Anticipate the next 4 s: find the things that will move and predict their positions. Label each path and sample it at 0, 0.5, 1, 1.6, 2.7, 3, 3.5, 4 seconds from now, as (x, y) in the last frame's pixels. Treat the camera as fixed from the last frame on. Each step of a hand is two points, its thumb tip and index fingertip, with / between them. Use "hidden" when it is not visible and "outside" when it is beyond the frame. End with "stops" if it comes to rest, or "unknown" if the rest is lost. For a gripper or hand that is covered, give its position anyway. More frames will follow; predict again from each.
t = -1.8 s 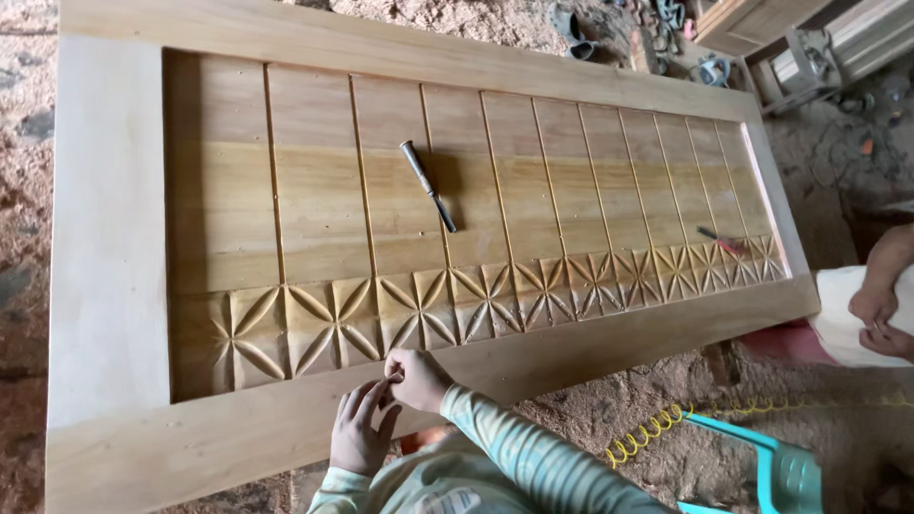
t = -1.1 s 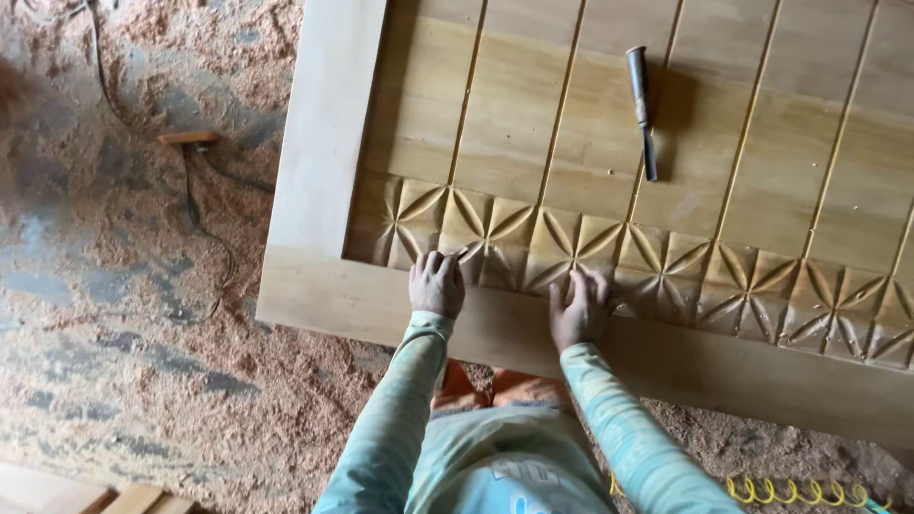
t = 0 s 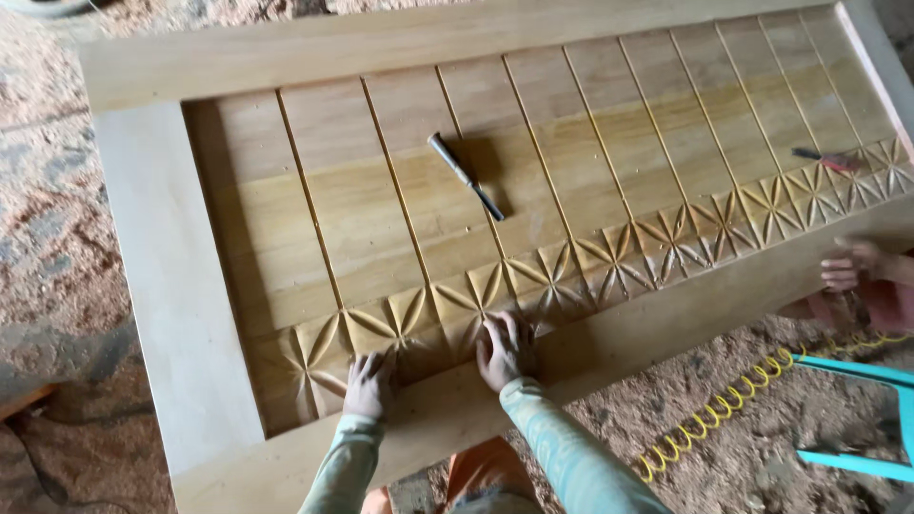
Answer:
small folded piece of sandpaper: (388, 351) (406, 344) (409, 339) (413, 332) (487, 354) (514, 370) (534, 368) (559, 333)
left hand: (390, 379)/(396, 355) (413, 376)/(412, 358) (408, 369)/(412, 346) (414, 367)/(416, 344) (484, 361)/(490, 354) (513, 377)/(514, 367) (523, 372)/(522, 370) (544, 355)/(527, 346)
right hand: (480, 343)/(486, 320) (498, 331)/(502, 313) (501, 331)/(504, 310) (503, 325)/(505, 303) (506, 324)/(510, 305) (514, 325)/(516, 304) (535, 377)/(528, 363) (567, 335)/(557, 328)

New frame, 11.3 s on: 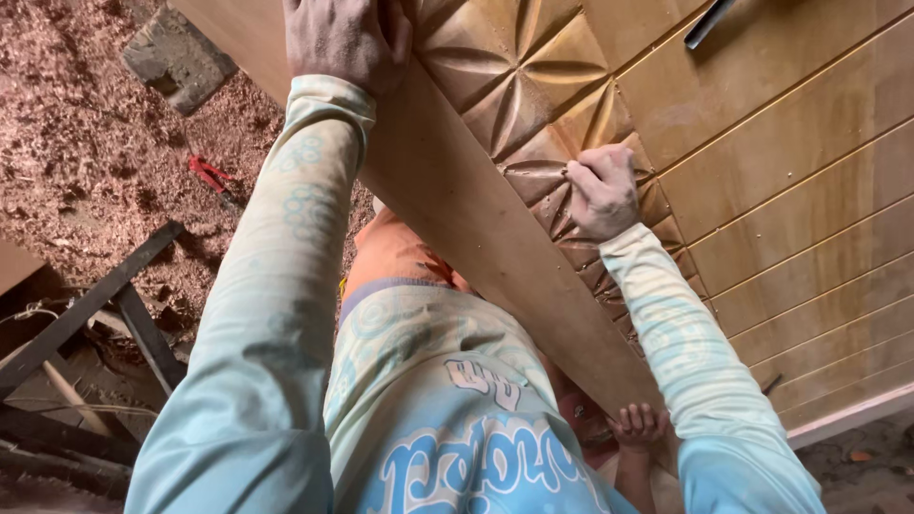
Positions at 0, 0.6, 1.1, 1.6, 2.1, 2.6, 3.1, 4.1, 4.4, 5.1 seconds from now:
small folded piece of sandpaper: (567, 173) (555, 174) (609, 177) (662, 181) (595, 174) (570, 169) (571, 168) (573, 167) (574, 166) hidden
right hand: (561, 176)/(555, 166) (554, 184)/(545, 174) (560, 194)/(547, 180) (661, 179)/(661, 184) (593, 180)/(599, 178) (569, 166)/(575, 165) (555, 160)/(554, 158) (562, 165)/(567, 163) (561, 165)/(565, 162) (560, 167)/(559, 162)

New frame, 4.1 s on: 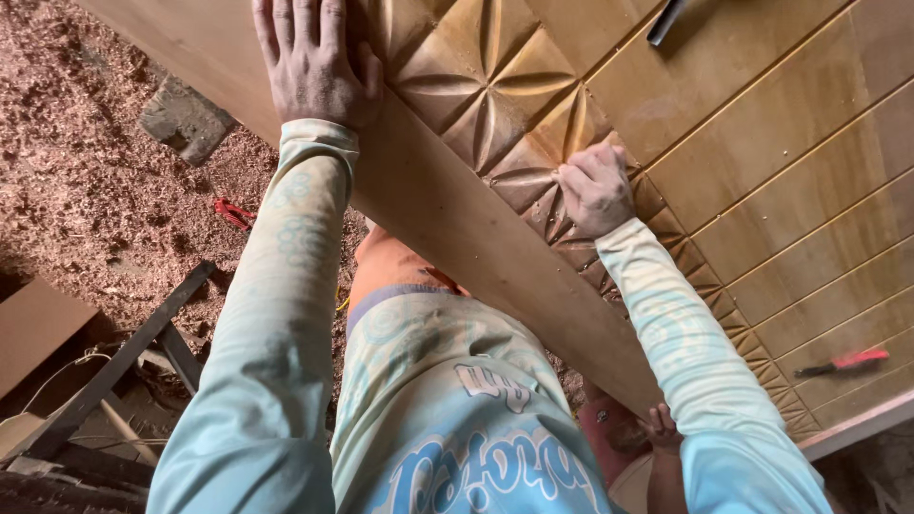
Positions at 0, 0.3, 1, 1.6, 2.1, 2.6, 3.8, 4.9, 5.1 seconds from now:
left hand: (361, 49)/outside (360, 51)/outside (366, 65)/outside (359, 83)/(314, 17) (359, 94)/(309, 33) (356, 94)/(307, 31) (352, 84)/(309, 19) (381, 79)/(360, 14) (379, 80)/(360, 18)
right hand: (548, 174)/(552, 171) (547, 173)/(550, 171) (548, 175)/(545, 171) (516, 173)/(517, 170) (530, 157)/(536, 156) (521, 164)/(523, 159) (525, 170)/(527, 161) (534, 216)/(537, 194) (523, 213)/(527, 191)

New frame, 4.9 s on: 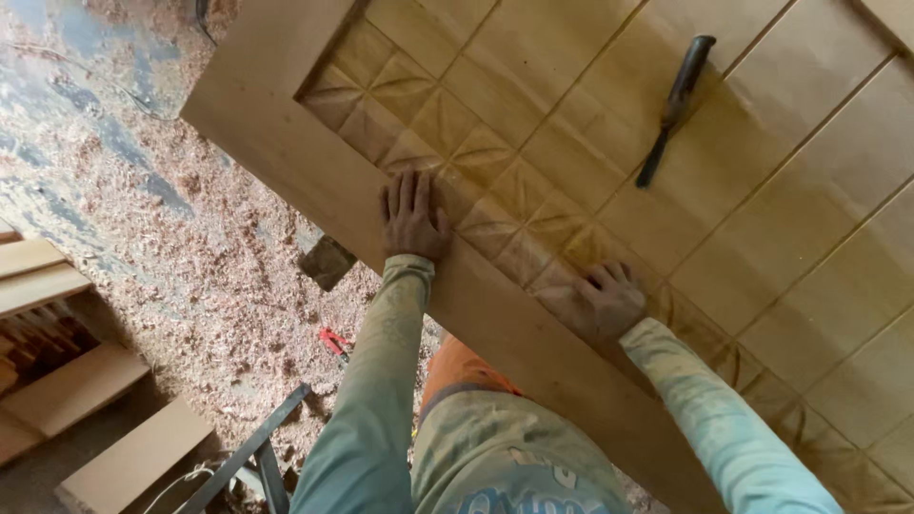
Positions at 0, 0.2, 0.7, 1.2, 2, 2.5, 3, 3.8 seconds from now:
left hand: (438, 211)/(422, 173) (436, 212)/(422, 175) (434, 207)/(416, 169) (428, 212)/(419, 171) (437, 230)/(405, 193) (438, 227)/(406, 190) (446, 224)/(428, 190) (572, 295)/(586, 270)
right hand: (574, 304)/(574, 283) (565, 302)/(565, 283) (569, 291)/(564, 276) (580, 282)/(576, 275) (488, 270)/(479, 264) (541, 272)/(536, 266) (576, 298)/(574, 293) (597, 278)/(593, 279)

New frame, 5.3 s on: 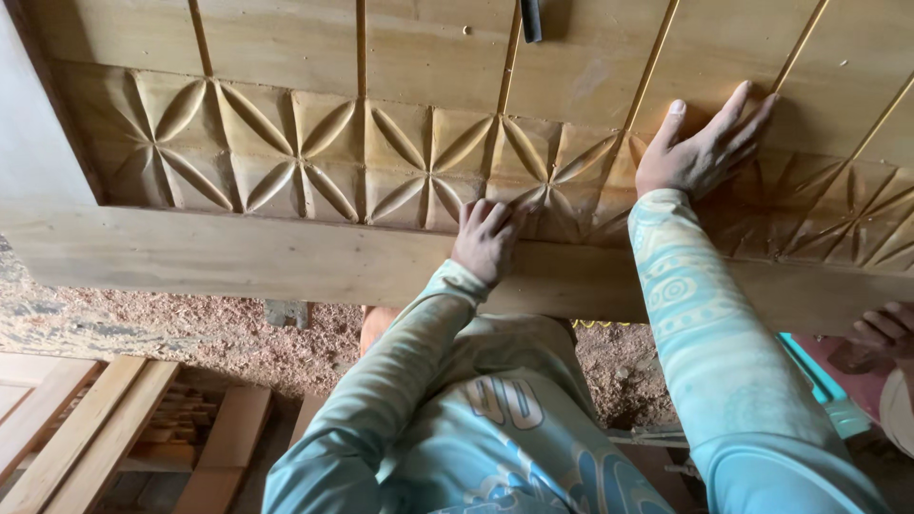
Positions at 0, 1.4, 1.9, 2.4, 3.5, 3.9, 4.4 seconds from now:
small folded piece of sandpaper: (514, 208) (540, 187) (528, 196) (541, 184) (527, 193) (540, 177) (532, 184)
left hand: (518, 233)/(530, 202) (536, 217)/(538, 194) (529, 219)/(533, 195) (538, 213)/(538, 187) (534, 211)/(535, 189) (539, 208)/(541, 186) (534, 203)/(534, 181)

